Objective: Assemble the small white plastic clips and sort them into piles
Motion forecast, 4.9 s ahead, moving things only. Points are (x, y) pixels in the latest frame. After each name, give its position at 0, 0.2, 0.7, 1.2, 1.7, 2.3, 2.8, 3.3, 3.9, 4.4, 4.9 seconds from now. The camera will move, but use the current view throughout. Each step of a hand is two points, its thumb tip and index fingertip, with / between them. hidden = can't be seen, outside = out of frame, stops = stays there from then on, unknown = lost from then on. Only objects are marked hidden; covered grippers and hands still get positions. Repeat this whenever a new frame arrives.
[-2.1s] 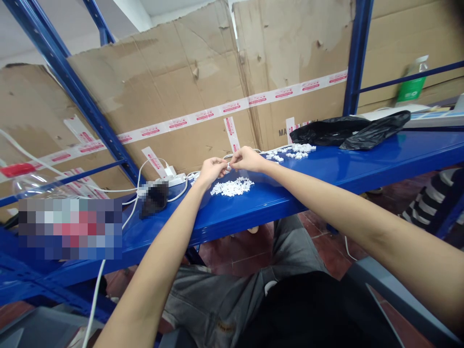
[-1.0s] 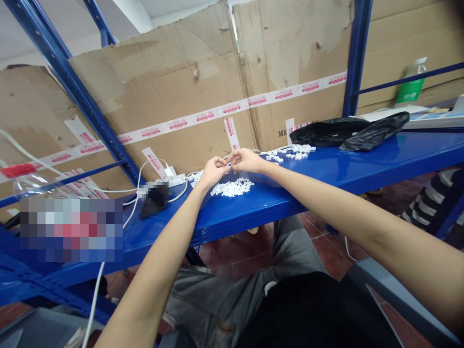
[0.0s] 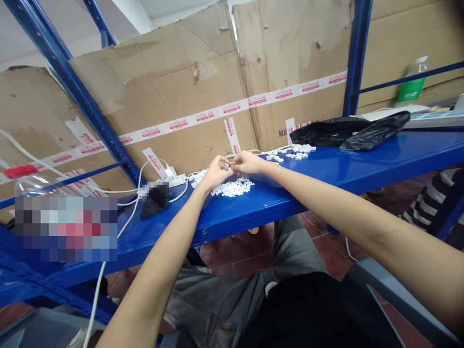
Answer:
left hand: (233, 173)/(229, 164) (233, 173)/(229, 164) (233, 172)/(228, 163) (230, 169)/(227, 162) (211, 173)/(212, 168) (207, 171)/(205, 170) (209, 174)/(212, 172) (209, 172)/(212, 170) (211, 173)/(214, 170) (212, 172)/(215, 170) (234, 169)/(232, 172)
right hand: (234, 171)/(233, 174) (235, 171)/(233, 173) (235, 170)/(234, 172) (234, 168)/(234, 172) (256, 165)/(261, 158) (256, 167)/(267, 159) (257, 166)/(257, 162) (254, 163)/(259, 161) (251, 167)/(250, 166) (266, 161)/(261, 159) (248, 161)/(242, 162)

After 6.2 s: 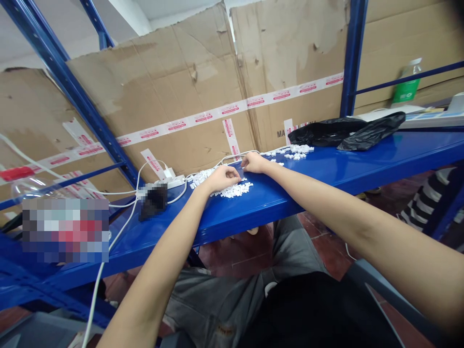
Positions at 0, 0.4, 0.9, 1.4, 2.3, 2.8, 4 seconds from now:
left hand: (241, 180)/(240, 182) (239, 179)/(239, 180) (235, 176)/(236, 177) (233, 176)/(234, 174) stops
right hand: (245, 171)/(241, 169) (241, 170)/(238, 169) (241, 171)/(237, 168) (238, 173)/(237, 172) (238, 175)/(231, 171) (232, 175)/(231, 175) (233, 176)/(227, 169)

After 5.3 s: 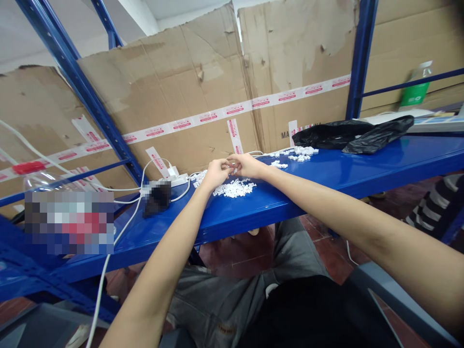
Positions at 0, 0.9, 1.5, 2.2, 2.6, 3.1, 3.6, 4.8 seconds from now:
right hand: (238, 174)/(226, 163) (235, 176)/(227, 168) (237, 175)/(228, 167) (235, 172)/(226, 162) (237, 172)/(230, 161) (228, 170)/(231, 172) (239, 181)/(241, 180) (242, 173)/(239, 170)

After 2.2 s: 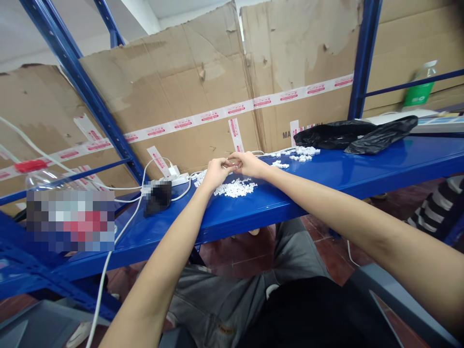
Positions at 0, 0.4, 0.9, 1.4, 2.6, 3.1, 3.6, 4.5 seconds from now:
left hand: (235, 168)/(233, 168) (234, 173)/(237, 170) (235, 171)/(234, 170) (231, 176)/(230, 172) (238, 179)/(237, 176) (237, 179)/(238, 174) (233, 176)/(237, 171) (232, 175)/(238, 163)
right hand: (236, 172)/(227, 162) (238, 172)/(231, 161) (229, 170)/(232, 172) (240, 181)/(242, 180) (243, 172)/(240, 169) (238, 174)/(238, 173) (237, 172)/(235, 167) (235, 168)/(234, 167)

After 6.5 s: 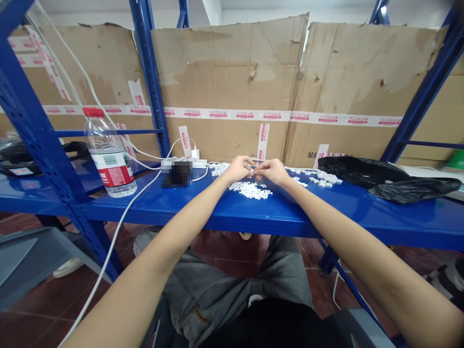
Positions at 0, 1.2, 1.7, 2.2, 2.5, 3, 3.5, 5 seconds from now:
left hand: (252, 176)/(254, 166) (251, 175)/(252, 165) (249, 174)/(250, 165) (248, 173)/(250, 163) (247, 172)/(249, 164) (232, 169)/(236, 166) (229, 168)/(233, 166) (233, 163)/(237, 163)
right hand: (251, 174)/(254, 173) (254, 177)/(251, 173) (257, 177)/(248, 172) (260, 177)/(248, 171) (257, 177)/(247, 171) (278, 176)/(280, 172) (284, 177)/(293, 175) (274, 175)/(271, 176)

